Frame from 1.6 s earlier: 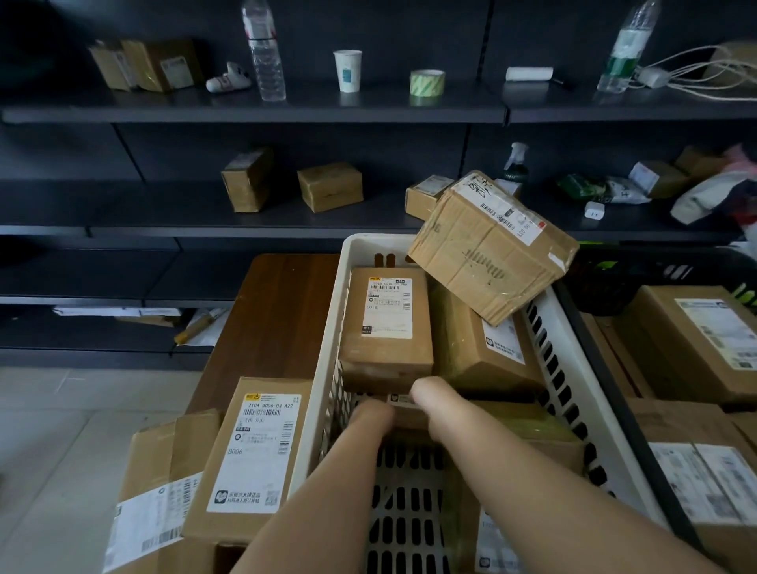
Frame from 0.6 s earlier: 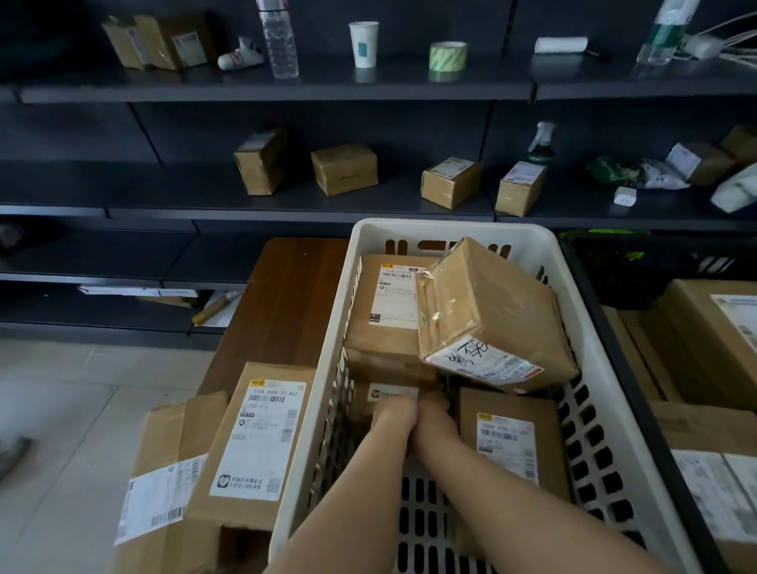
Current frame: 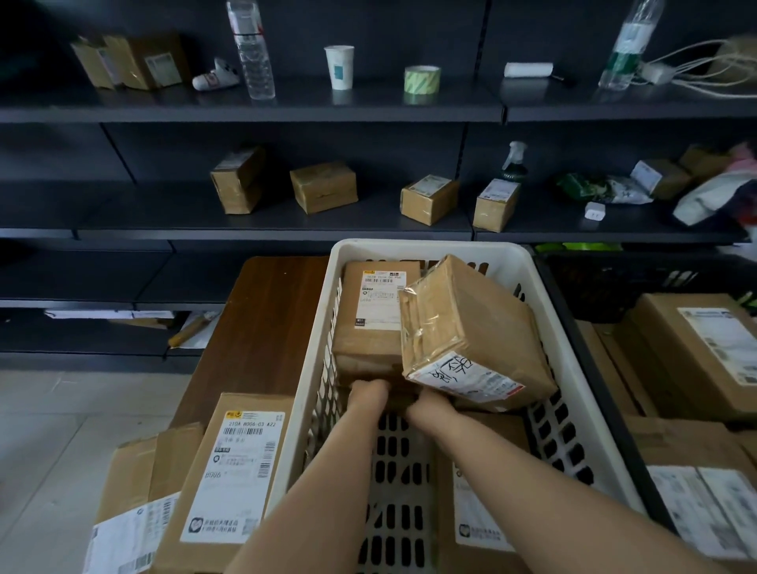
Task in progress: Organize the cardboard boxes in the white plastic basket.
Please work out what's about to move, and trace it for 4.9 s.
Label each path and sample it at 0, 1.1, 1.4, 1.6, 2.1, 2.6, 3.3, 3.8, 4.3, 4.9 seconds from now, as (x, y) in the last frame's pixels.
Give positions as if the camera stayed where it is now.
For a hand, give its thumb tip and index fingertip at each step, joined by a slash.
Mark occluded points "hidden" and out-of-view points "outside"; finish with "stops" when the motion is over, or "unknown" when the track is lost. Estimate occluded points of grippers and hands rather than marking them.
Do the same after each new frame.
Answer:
taped cardboard box with handwritten label: (473, 335) (477, 300) (476, 322) (485, 321) (521, 253) (517, 277) (519, 280) (507, 255) (489, 305) (473, 309)
low cardboard box with yellowish tape: (390, 391) (372, 399) stops
cardboard box with glossy tape and white label: (482, 369) (482, 369) (482, 369) (482, 369) (482, 369) (451, 345) (478, 360) (480, 370) (479, 388) (477, 395)
left hand: (388, 386)/(379, 390) (470, 296)/(457, 273) (472, 319)/(458, 297) (469, 308)/(475, 295) (476, 369)/(475, 355) (478, 405)/(488, 363) (527, 401)/(469, 353) (481, 365)/(438, 350) (439, 395)/(436, 383) (461, 351)/(454, 346)
right hand: (395, 399)/(397, 388) (506, 280)/(530, 250) (482, 309)/(500, 284) (459, 328)/(505, 279) (511, 251)/(564, 198) (512, 263)/(549, 227) (519, 270)/(545, 240) (514, 247)/(535, 215) (479, 305)/(520, 254) (443, 330)/(487, 283)

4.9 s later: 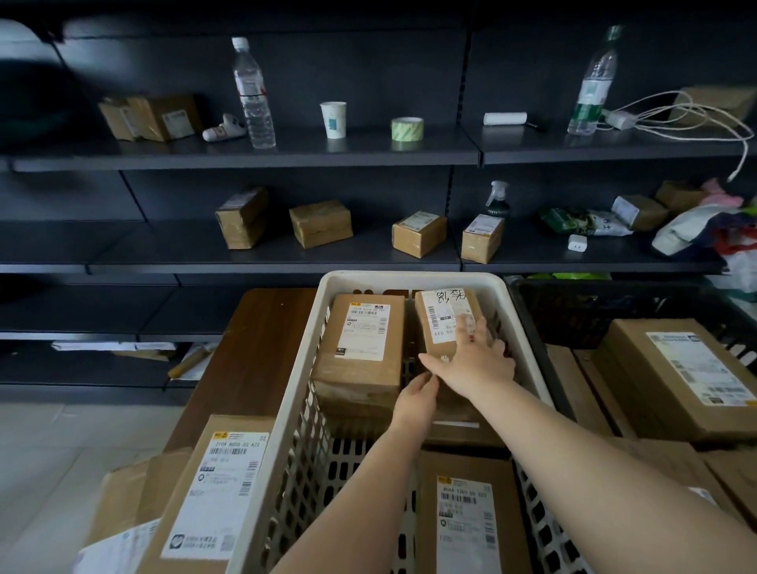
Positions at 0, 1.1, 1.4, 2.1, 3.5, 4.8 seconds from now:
taped cardboard box with handwritten label: (452, 335) (468, 339) stops
cardboard box with yellow-cornered shipping label: (215, 494) (215, 494) (219, 496) (88, 489) (358, 527) (350, 523)
cardboard box with crosswise red-cornered label: (128, 515) (128, 515) (128, 515) (128, 515) (128, 515) outside
left hand: (435, 373)/(432, 369) (150, 488)/(157, 468) (172, 499)/(186, 490) (94, 503)/(103, 502) (342, 535)/(342, 515) outside
right hand: (420, 354)/(462, 309) (179, 491)/(212, 439) (189, 506)/(209, 437) (103, 443)/(120, 416) (368, 528)/(369, 526) outside/(144, 553)

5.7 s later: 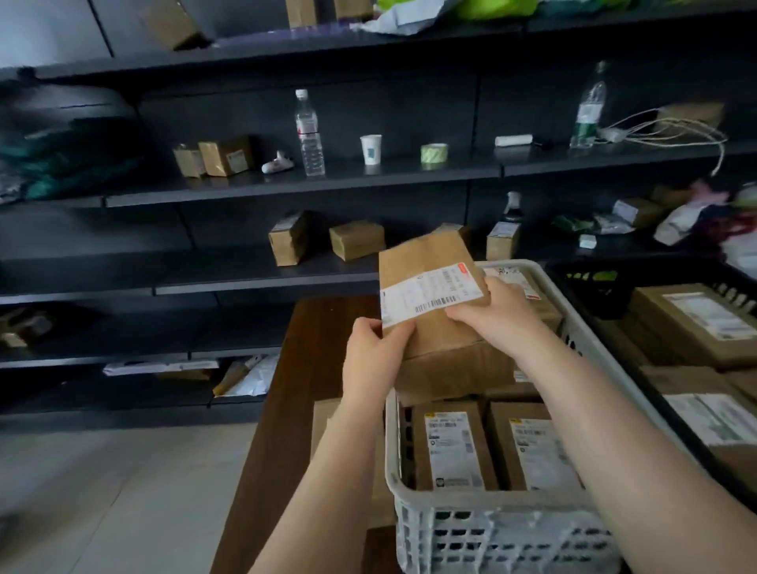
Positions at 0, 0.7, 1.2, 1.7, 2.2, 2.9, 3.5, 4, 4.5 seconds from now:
cardboard box with crosswise red-cornered label: (435, 305) (466, 391) (458, 413) (449, 418) stops
cardboard box with yellow-cornered shipping label: (337, 456) (337, 456) (337, 456) (337, 456) (348, 452) (274, 330) (554, 338) (542, 409) (543, 407)
left hand: (409, 316)/(389, 319) (426, 418)/(425, 414) (434, 421)/(426, 414) (316, 370)/(317, 361) (320, 476)/(308, 469) (245, 345)/(225, 328) (532, 345)/(508, 335) (527, 411)/(520, 409) (524, 415)/(499, 396)
right hand: (441, 302)/(454, 278) (470, 407)/(475, 392) (459, 427)/(462, 405) (350, 368)/(346, 340) (335, 466)/(364, 433) (276, 339)/(331, 289) (558, 339)/(575, 318) (529, 414)/(556, 377) (532, 410)/(567, 362)

